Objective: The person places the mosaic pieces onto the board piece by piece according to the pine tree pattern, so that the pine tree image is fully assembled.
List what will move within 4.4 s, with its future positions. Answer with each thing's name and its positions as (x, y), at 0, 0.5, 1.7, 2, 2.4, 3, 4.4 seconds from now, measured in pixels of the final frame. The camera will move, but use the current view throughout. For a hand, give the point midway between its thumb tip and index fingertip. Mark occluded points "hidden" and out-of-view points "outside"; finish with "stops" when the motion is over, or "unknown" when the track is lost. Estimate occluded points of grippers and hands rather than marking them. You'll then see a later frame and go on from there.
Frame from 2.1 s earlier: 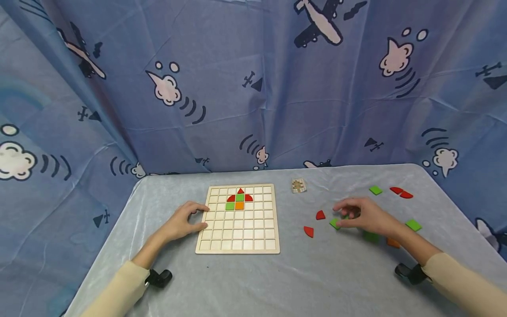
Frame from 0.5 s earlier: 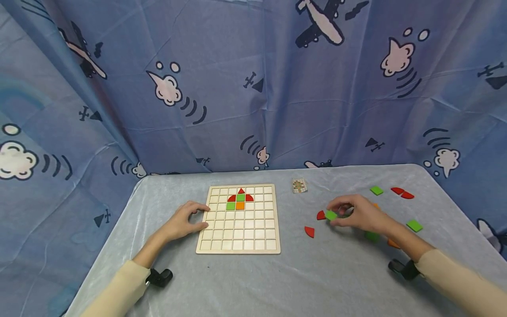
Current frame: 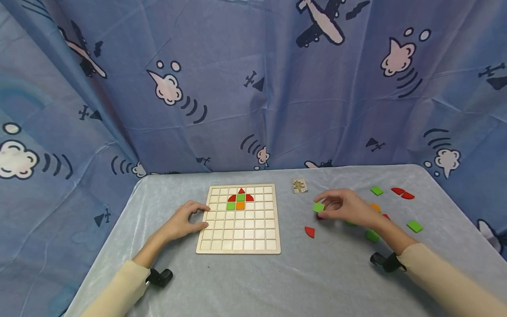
green square mosaic tile: (318, 207) (303, 201) (268, 195) (261, 196) (255, 198) (251, 204) (249, 206)
right hand: (325, 209) (310, 200) (277, 193) (270, 193) (264, 195) (260, 202) (258, 203)

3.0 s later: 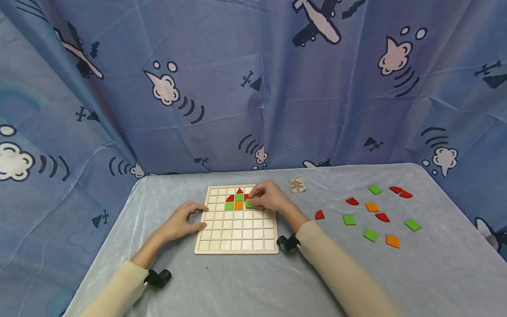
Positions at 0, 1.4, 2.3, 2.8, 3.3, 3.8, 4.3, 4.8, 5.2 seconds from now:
right hand: (258, 201) (256, 203) (276, 192) (306, 186) (329, 190) (343, 198) (350, 202) (355, 205) (363, 207)

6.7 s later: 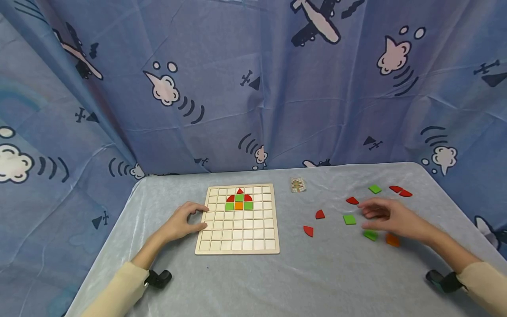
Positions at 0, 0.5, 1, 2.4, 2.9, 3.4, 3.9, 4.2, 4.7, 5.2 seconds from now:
red quarter-circle mosaic tile: (320, 215) (320, 215) (320, 215) (321, 214) (307, 206) (287, 200) (264, 201) (249, 200) (226, 201) (217, 205)
right hand: (368, 215) (357, 217) (346, 216) (327, 216) (313, 208) (292, 200) (271, 198) (258, 199) (235, 198) (226, 201)

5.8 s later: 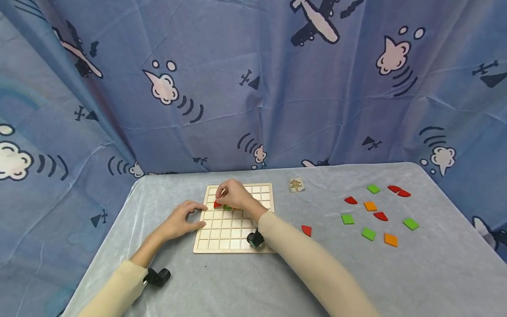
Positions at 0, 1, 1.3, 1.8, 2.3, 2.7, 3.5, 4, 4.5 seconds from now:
right hand: (226, 201) (228, 202) (229, 202) (226, 206) (225, 207) (226, 207) (231, 197) (263, 188) (297, 200)

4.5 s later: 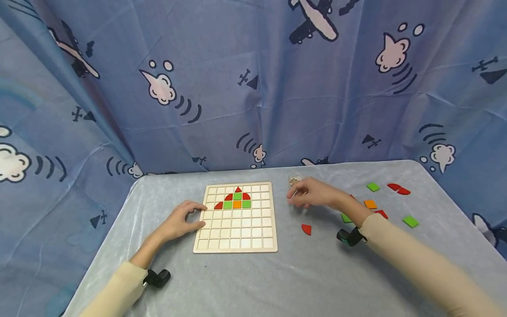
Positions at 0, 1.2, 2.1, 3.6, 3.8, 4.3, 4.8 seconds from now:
red quarter-circle mosaic tile: (307, 229) (305, 229) (299, 225) (269, 206) (264, 204) (261, 204) (260, 203)
right hand: (297, 199) (312, 232) (304, 228) (277, 204) (273, 201) (270, 199) (267, 197)

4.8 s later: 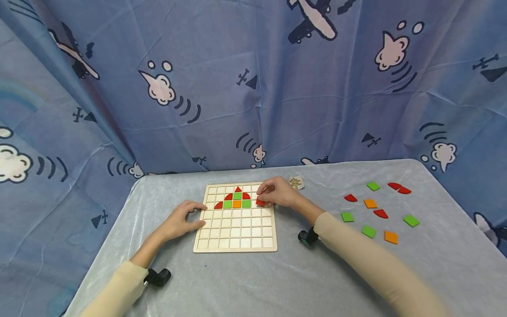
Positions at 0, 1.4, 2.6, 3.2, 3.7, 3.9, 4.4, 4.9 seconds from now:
right hand: (266, 197) (265, 202) (295, 188) (322, 188) (339, 195) (346, 201) (354, 216) (352, 216)

